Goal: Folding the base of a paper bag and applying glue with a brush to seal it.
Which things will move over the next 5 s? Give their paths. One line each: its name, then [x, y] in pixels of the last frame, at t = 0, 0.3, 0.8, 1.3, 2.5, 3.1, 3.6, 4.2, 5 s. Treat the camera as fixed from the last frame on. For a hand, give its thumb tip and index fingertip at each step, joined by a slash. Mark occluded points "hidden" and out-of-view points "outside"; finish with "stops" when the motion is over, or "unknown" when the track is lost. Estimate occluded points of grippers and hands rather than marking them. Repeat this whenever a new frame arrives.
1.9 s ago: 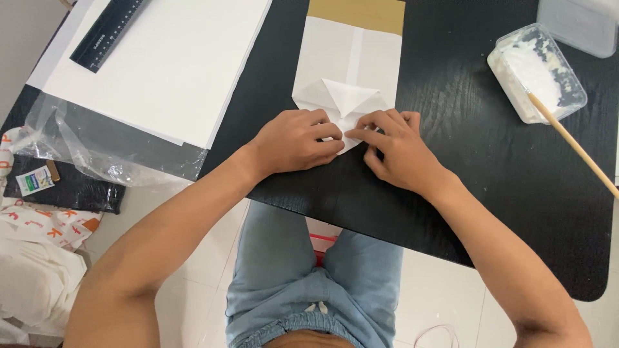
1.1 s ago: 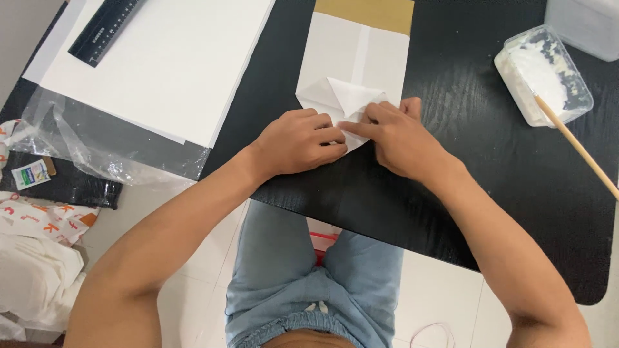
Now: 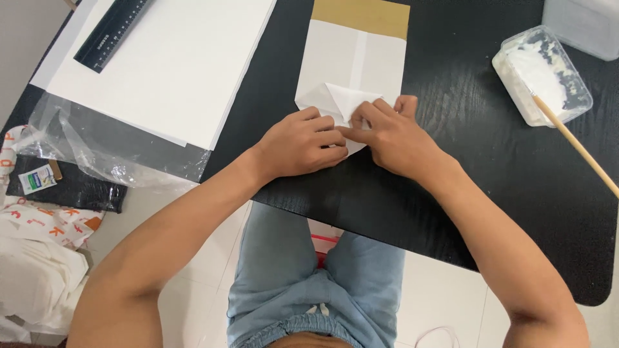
left hand: [348, 153]/[333, 151] [349, 154]/[332, 152] [350, 152]/[338, 149] [333, 148]/[324, 143] [332, 149]/[322, 142] [336, 146]/[325, 143] [337, 147]/[327, 144] [337, 143]/[328, 141] [334, 125]/[322, 126]
right hand: [371, 127]/[350, 137] [365, 130]/[355, 140] [375, 153]/[360, 147] [369, 147]/[372, 147] [372, 153]/[373, 154] [371, 153]/[370, 150] [361, 155]/[358, 155] [375, 146]/[373, 141] [369, 133]/[374, 132]

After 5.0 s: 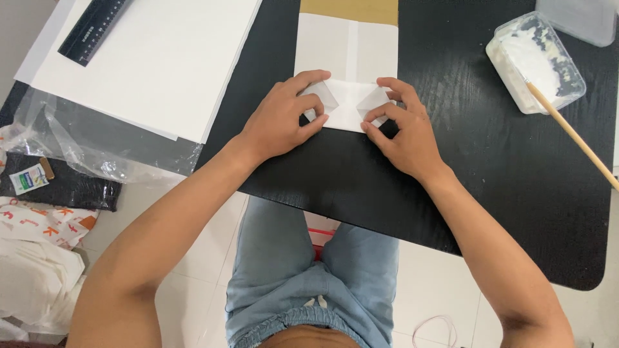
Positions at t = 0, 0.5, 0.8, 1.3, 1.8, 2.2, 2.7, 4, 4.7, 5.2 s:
long wooden glue brush: [577, 140] [577, 140] [577, 140] [577, 140] [577, 140] [577, 140] [577, 140] outside [576, 105] [549, 132]
left hand: [328, 116]/[316, 117] [354, 169]/[353, 143] [368, 183]/[362, 144] [369, 184]/[362, 141] [344, 174]/[328, 131] [324, 141]/[324, 121] [318, 121]/[320, 124] [324, 131]/[323, 133] stops
right hand: [364, 123]/[368, 123] [365, 122]/[369, 121] [365, 123]/[369, 122] [364, 128]/[366, 119] [364, 129]/[367, 120] [373, 125]/[371, 112] [517, 159]/[535, 147] outside [570, 104]/[573, 106] [534, 127]/[524, 126]

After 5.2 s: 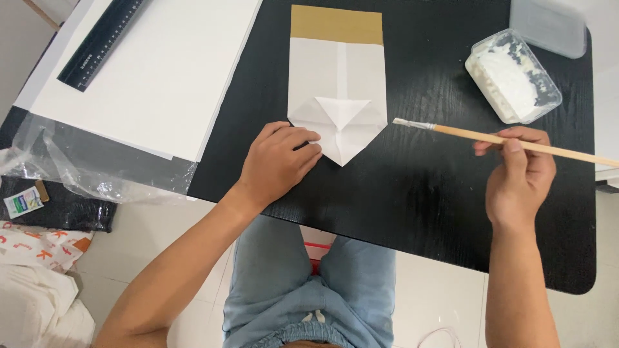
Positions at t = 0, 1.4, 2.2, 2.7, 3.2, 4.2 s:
long wooden glue brush: [517, 144] [480, 162] [475, 175] [474, 187] [469, 199] [470, 196]
right hand: [513, 138]/[504, 136] [460, 154]/[455, 152] [450, 165]/[448, 163] [444, 178]/[442, 173] [435, 186]/[433, 184] [433, 187]/[433, 185]

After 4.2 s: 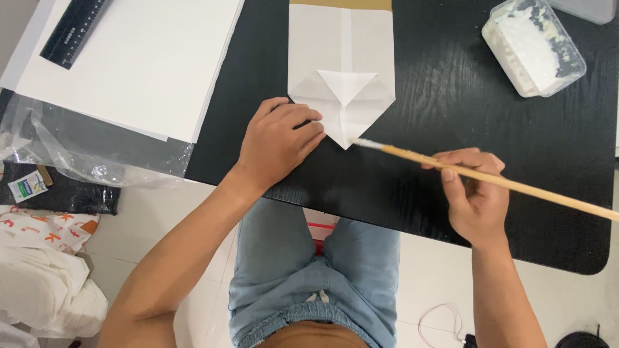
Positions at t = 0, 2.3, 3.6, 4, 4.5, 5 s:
long wooden glue brush: [488, 178] hidden [428, 62] [420, 63] [432, 69] [434, 74]
left hand: [322, 127]/[317, 132] [319, 128]/[311, 122] [323, 128]/[293, 66] [323, 126]/[296, 68] [321, 127]/[300, 70] [321, 129]/[301, 72]

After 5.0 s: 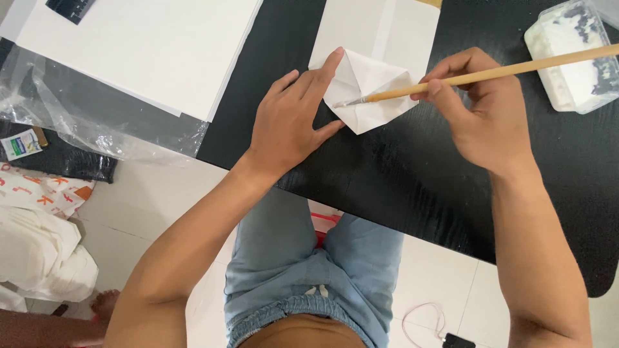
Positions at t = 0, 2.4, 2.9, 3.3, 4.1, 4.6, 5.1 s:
long wooden glue brush: [488, 74] [605, 58] [502, 79] [494, 78] [477, 50] [466, 52] [464, 51]
right hand: [430, 77]/[430, 79] outside/[610, 52] [456, 76]/[455, 85] [441, 78]/[439, 89] [429, 45]/[421, 64] [409, 53]/[403, 84] [405, 52]/[399, 85]

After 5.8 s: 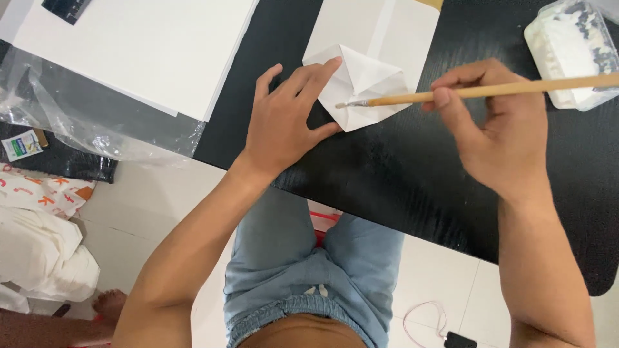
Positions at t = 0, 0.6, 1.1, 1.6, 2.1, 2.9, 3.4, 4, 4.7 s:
long wooden glue brush: [498, 90] [498, 122] [490, 105] [489, 88] [490, 78] [490, 87] [479, 79] [493, 76] [481, 65]
right hand: [437, 86]/[437, 87] [437, 112]/[434, 112] [423, 99]/[427, 103] [420, 88]/[420, 93] [422, 81]/[424, 87] [427, 90]/[427, 98] [411, 91]/[412, 96] [424, 76]/[425, 82] [415, 66]/[417, 75]

